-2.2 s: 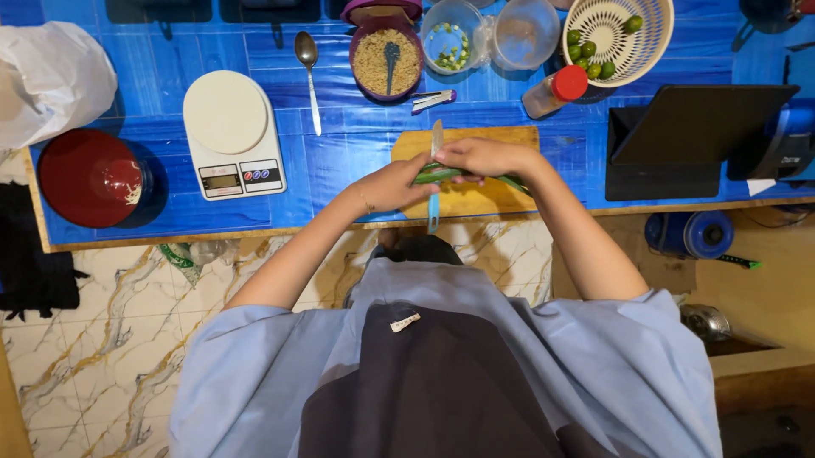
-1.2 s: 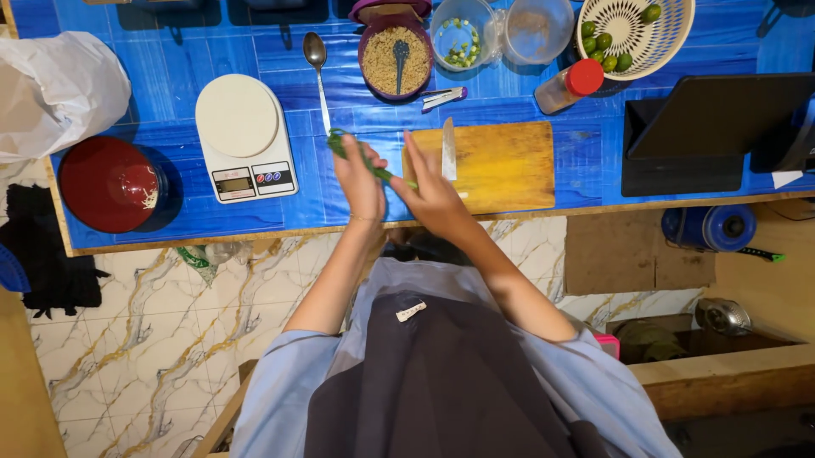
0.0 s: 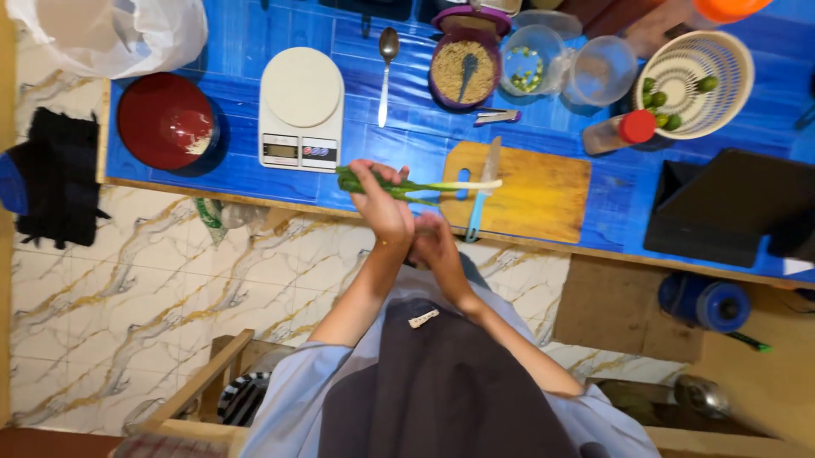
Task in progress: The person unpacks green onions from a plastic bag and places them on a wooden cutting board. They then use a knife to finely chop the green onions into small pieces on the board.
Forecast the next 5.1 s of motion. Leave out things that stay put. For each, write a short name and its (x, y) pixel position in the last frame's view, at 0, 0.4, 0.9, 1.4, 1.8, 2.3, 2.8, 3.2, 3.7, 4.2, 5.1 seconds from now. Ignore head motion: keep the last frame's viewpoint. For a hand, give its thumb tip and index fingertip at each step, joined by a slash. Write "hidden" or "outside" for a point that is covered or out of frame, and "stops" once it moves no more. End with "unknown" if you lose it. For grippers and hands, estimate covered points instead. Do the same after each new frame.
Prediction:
bunch of green onions: (397, 188) (403, 207) (401, 194) (388, 192) (383, 195) (382, 202) (407, 221) (385, 211) (428, 178) stops
knife with light blue handle: (485, 188) (485, 188) (485, 188) (485, 188) (485, 188) (485, 188) (485, 188) (435, 173) (490, 202) (475, 201) (467, 204)
left hand: (355, 165)/(373, 168) (365, 186)/(382, 192) (423, 189)/(412, 186) (374, 163)/(380, 177) (368, 169)/(374, 177) (375, 178)/(379, 182) (361, 196)/(381, 178) (387, 218)/(388, 201) (434, 186)/(446, 164) (445, 184)/(446, 173) (444, 185)/(448, 177)
right hand: (422, 238)/(419, 223) (447, 182)/(435, 205) (417, 198)/(422, 188) (438, 202)/(437, 181) (433, 206)/(429, 198) (412, 228)/(410, 201) (436, 222)/(428, 210) (411, 213)/(416, 188) (490, 226)/(493, 214) (470, 237)/(470, 201) (462, 238)/(461, 199)

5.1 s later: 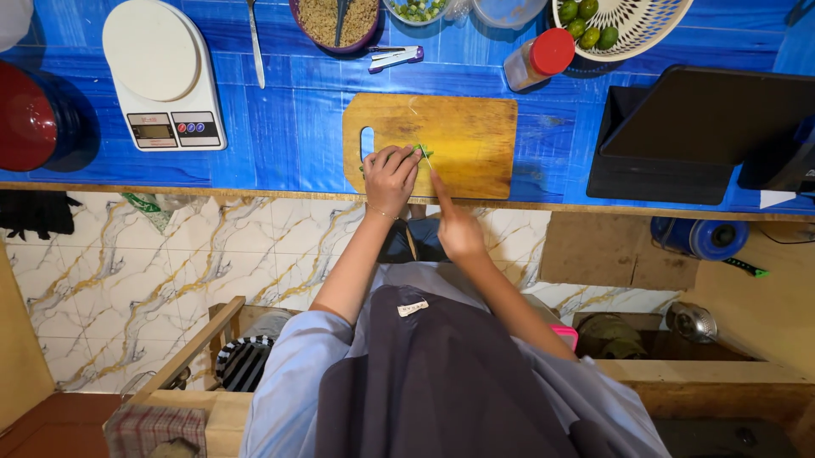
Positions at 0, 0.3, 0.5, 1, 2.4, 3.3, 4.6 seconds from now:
knife with light blue handle: (437, 182) (439, 179) (443, 176) (433, 163) (432, 176) stops
right hand: (446, 214)/(437, 174) (448, 213)/(443, 175) (451, 213)/(448, 174) (440, 198)/(436, 160) (438, 209)/(435, 173) (436, 204)/(432, 172) (433, 201)/(427, 167)

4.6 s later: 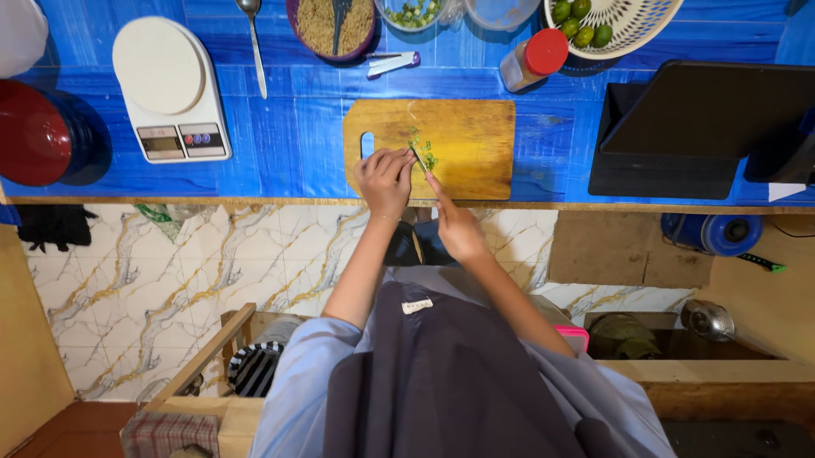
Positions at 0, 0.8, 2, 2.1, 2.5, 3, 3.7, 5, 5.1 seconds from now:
knife with light blue handle: (430, 177) (421, 168) (443, 182) (448, 185) (437, 179) (429, 169) (432, 177) (428, 176) (428, 171)
right hand: (436, 204)/(429, 172) (427, 197)/(421, 165) (450, 203)/(460, 188) (453, 207)/(461, 195) (449, 214)/(444, 179) (440, 201)/(433, 169) (445, 209)/(436, 179) (441, 205)/(431, 172) (441, 204)/(431, 172)

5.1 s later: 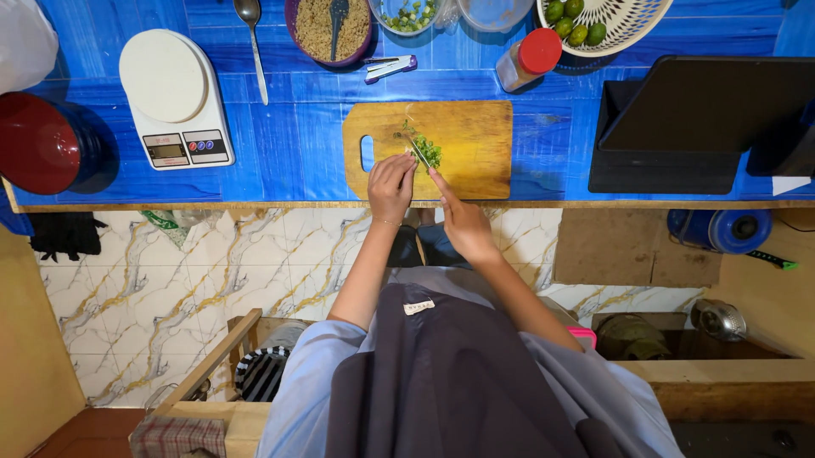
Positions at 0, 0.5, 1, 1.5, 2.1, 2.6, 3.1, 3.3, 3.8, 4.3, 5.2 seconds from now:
knife with light blue handle: (430, 169) (421, 162) (426, 168) (428, 172) (430, 176) (430, 178) (432, 181) (438, 184) (430, 182) (434, 190) (431, 190)
right hand: (443, 203)/(433, 171) (433, 193)/(425, 162) (438, 199)/(431, 168) (439, 201)/(432, 171) (441, 204)/(433, 174) (442, 208)/(432, 176) (443, 210)/(439, 177) (447, 204)/(457, 192) (434, 196)/(442, 195) (439, 204)/(447, 199) (438, 206)/(445, 201)

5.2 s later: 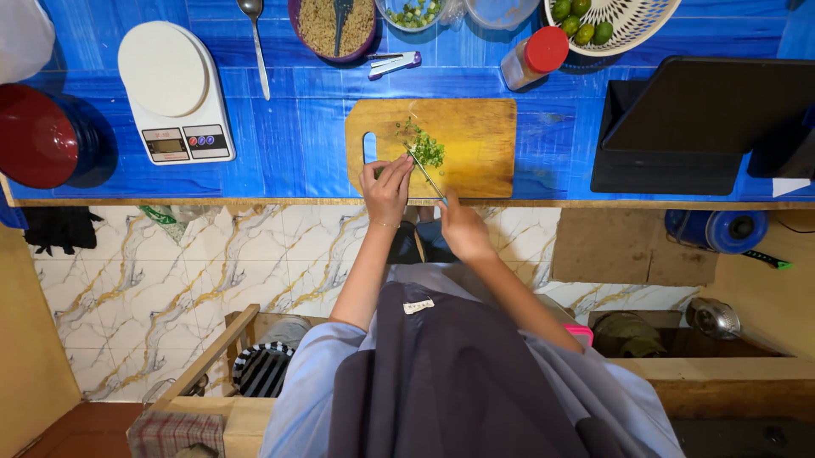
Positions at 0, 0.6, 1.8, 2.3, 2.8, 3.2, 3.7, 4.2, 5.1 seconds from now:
knife with light blue handle: (434, 188) (424, 175) (470, 147) (476, 141) (476, 141) (477, 142) (438, 189) stops
right hand: (440, 204)/(448, 199) (428, 189)/(435, 187) (477, 168)/(487, 159) (458, 204)/(464, 197) (452, 185)/(459, 177) (482, 167)/(493, 156) (447, 210)/(447, 210) (447, 211)/(453, 211) (443, 206)/(448, 212)

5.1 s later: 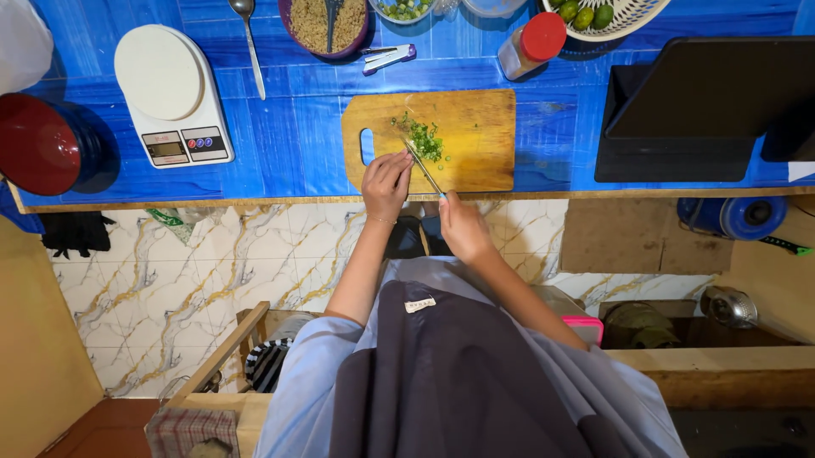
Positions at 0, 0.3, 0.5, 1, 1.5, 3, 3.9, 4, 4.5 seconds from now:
knife with light blue handle: (433, 182) (421, 170) (433, 185) (435, 185) (428, 176) (428, 184) stops
right hand: (442, 200)/(447, 206) (429, 186)/(436, 190) (437, 199)/(445, 202) (441, 201)/(448, 205) (431, 190)/(440, 194) (437, 198)/(443, 204) (436, 197)/(445, 203) (436, 198)/(446, 203) (429, 196)/(438, 200)

